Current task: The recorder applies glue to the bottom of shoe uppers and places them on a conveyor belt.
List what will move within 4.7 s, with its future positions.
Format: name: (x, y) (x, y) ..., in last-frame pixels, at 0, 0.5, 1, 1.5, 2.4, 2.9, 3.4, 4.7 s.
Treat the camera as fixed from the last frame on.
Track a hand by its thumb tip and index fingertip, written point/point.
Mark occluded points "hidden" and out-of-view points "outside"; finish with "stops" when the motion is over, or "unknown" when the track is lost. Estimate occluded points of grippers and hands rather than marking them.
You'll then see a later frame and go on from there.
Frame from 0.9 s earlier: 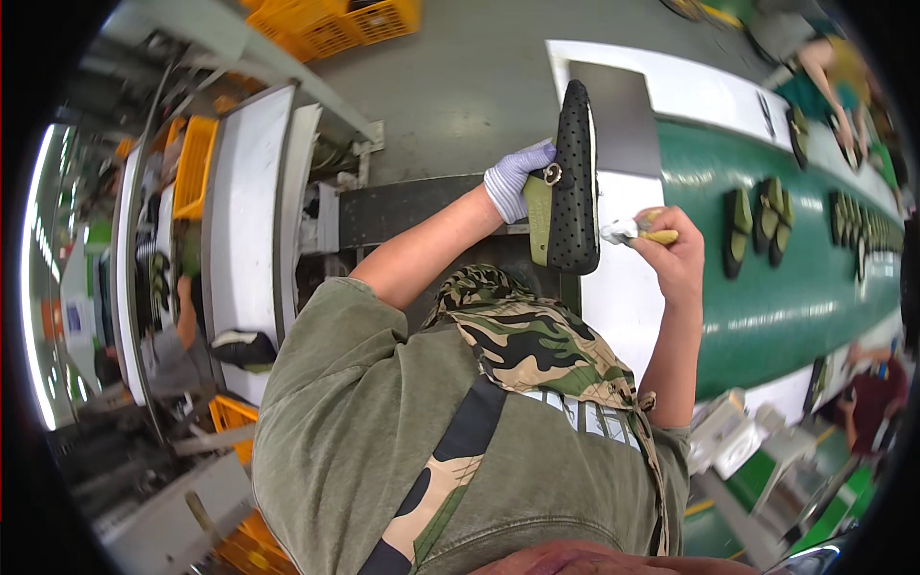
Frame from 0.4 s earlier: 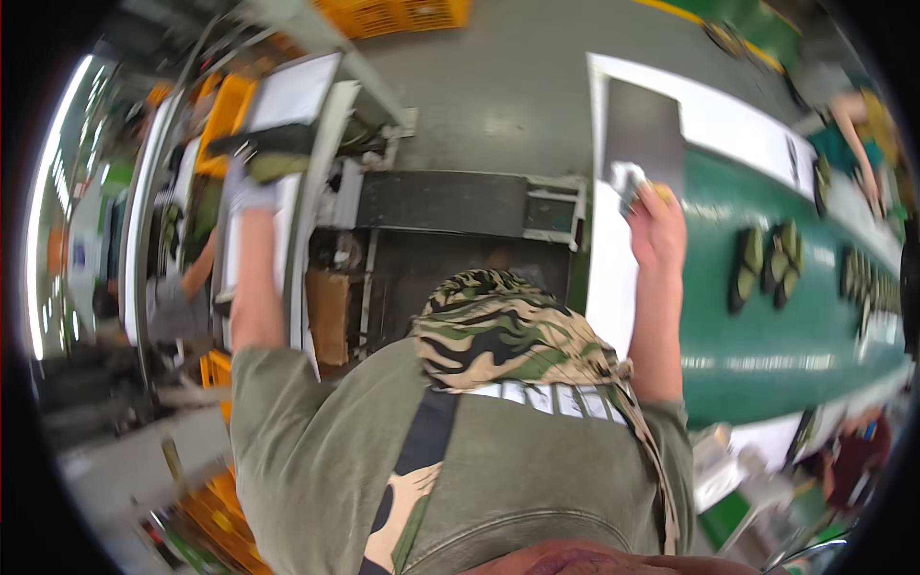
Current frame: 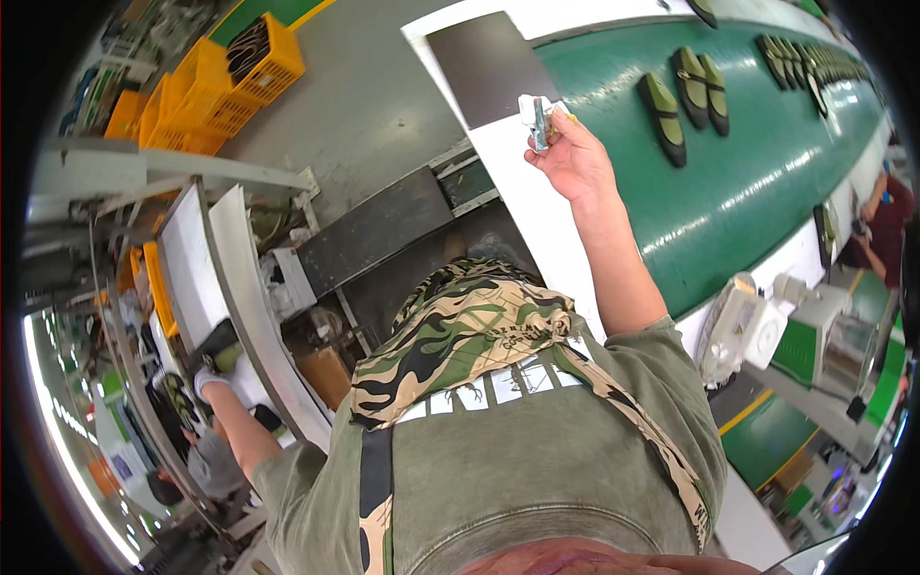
black and olive shoe upper: (216, 349) (181, 359) stops
black and olive shoe upper: (663, 118) (663, 118) (663, 118) (663, 118) (663, 144) (670, 142) (732, 185) (686, 187)
wooden-handled glue brush: (543, 122) (656, 237) (704, 384) (721, 376) (717, 384) (704, 387) (708, 392) (747, 203)
left hand: (199, 361)/(204, 353) (374, 165)/(365, 139) (556, 195)/(575, 166) (639, 134)/(673, 123) (644, 123)/(663, 120) (674, 134)/(673, 134) (703, 206)/(726, 177) (685, 223)/(711, 188)
right hand: (558, 110)/(551, 115) (670, 242)/(669, 244) (707, 382)/(705, 385) (718, 379)/(718, 383) (712, 388)/(715, 389) (707, 388)/(705, 391) (710, 392)/(708, 395) (749, 202)/(759, 203)

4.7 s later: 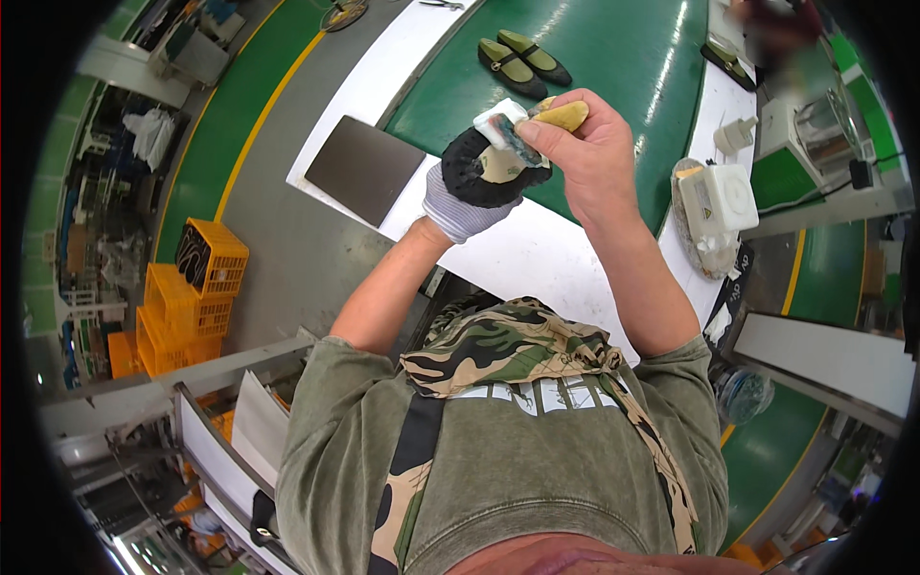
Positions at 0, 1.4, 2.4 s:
black and olive shoe upper: (489, 161) (333, 256) (207, 428)
wooden-handled glue brush: (529, 126) (386, 253) (369, 213)
left hand: (529, 183)/(520, 137) (322, 251)/(336, 229) (196, 444)/(183, 409)
right hand: (527, 125)/(543, 114) (393, 261)/(399, 239) (374, 215)/(376, 198)

